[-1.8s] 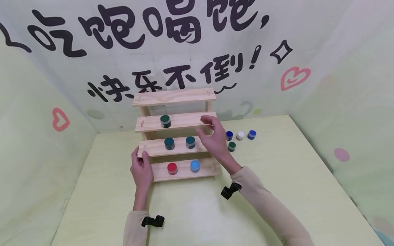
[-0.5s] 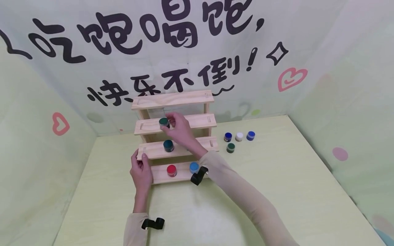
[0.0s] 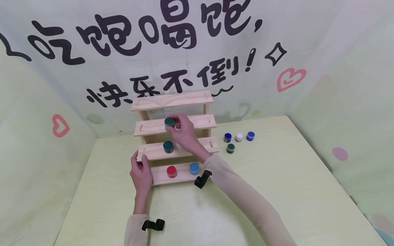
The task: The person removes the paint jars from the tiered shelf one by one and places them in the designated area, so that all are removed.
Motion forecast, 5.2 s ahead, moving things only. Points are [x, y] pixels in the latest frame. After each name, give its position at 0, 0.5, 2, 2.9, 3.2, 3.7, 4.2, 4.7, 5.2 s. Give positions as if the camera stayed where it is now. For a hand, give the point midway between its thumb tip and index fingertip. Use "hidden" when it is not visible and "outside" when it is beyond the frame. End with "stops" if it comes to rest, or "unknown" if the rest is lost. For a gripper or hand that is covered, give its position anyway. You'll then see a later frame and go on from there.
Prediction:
dark green paint jar: [169, 123] [183, 121] [236, 119] [246, 138] [245, 143] [243, 148] stops
right hand: [168, 122] [182, 120] [236, 118] [248, 137] [246, 142] [243, 147] [244, 147] [246, 142] [237, 138]

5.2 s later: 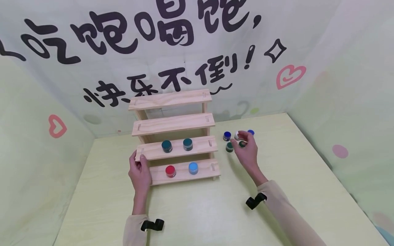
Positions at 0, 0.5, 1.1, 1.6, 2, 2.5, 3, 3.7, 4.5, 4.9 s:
teal paint jar: [188, 144] [188, 144] [188, 144] [188, 144] [190, 144] [202, 141] [216, 140] [240, 139] [253, 143] [254, 144]
right hand: [237, 137] [220, 139] [197, 141] [187, 143] [189, 144] [201, 141] [217, 139] [241, 139] [256, 142] [257, 144]

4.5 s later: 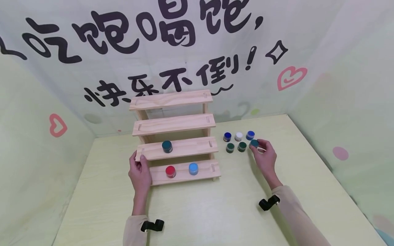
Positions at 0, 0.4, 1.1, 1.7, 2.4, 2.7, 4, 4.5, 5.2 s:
right hand: [256, 143] [257, 145] [262, 145] [251, 143] [229, 146] [221, 146] [180, 146] [169, 146] [167, 147]

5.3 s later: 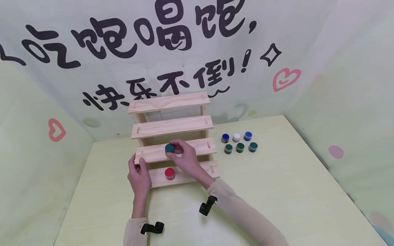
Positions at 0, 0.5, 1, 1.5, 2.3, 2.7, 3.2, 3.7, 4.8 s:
teal paint jar: [170, 149] [186, 148] [198, 149] [214, 145] [231, 152] [232, 157] [233, 161] stops
right hand: [168, 150] [184, 148] [197, 149] [215, 144] [231, 151] [233, 157] [233, 160] [237, 155] [204, 167]

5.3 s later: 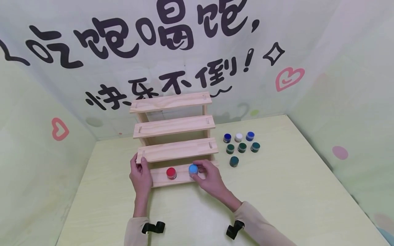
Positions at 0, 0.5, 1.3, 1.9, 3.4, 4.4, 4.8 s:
light blue paint jar: [193, 170] [196, 170] [216, 163] [232, 156] [247, 158] stops
right hand: [192, 170] [195, 171] [216, 163] [234, 155] [248, 157] [247, 155] [233, 154]

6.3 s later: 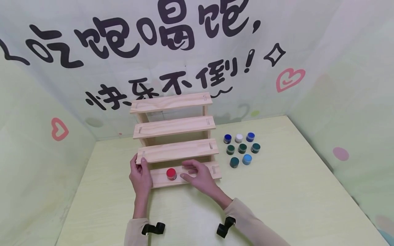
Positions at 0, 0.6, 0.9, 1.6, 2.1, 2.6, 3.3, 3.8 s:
red paint jar: [171, 174] [171, 174] [171, 177] [184, 180] [196, 174] [214, 165] [240, 157] [255, 153]
right hand: [181, 170] [171, 175] [170, 178] [182, 181] [195, 176] [214, 165] [240, 157] [256, 153]

